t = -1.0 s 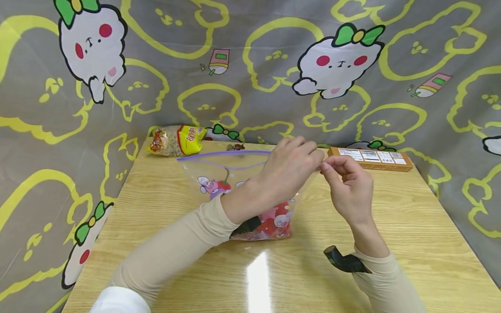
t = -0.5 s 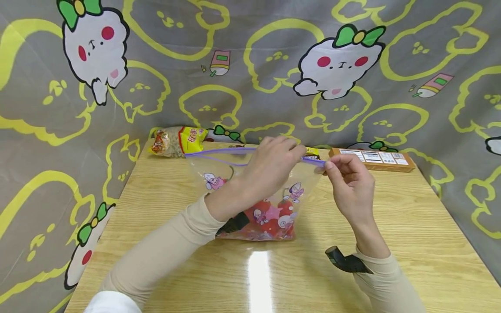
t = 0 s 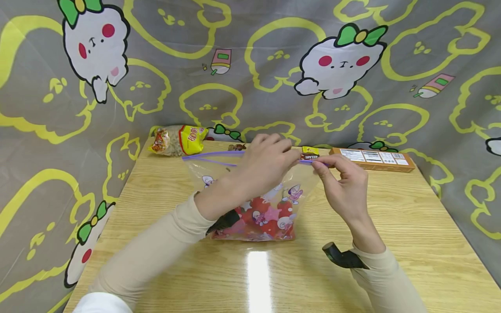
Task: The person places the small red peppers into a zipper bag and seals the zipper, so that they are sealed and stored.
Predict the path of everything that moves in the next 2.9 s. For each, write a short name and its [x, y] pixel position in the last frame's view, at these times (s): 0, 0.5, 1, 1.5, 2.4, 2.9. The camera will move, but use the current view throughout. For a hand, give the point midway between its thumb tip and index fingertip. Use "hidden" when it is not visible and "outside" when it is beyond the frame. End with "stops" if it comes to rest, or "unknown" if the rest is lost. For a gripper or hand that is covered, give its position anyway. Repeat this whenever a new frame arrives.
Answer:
clear zipper bag of red peppers: [255, 198] [260, 197] [263, 198] [260, 199] [250, 209] [256, 205]
left hand: [302, 162] [255, 156] [221, 155] [225, 158] [239, 191] [226, 197]
right hand: [322, 163] [330, 160] [334, 160] [309, 158] [276, 187] [306, 178]

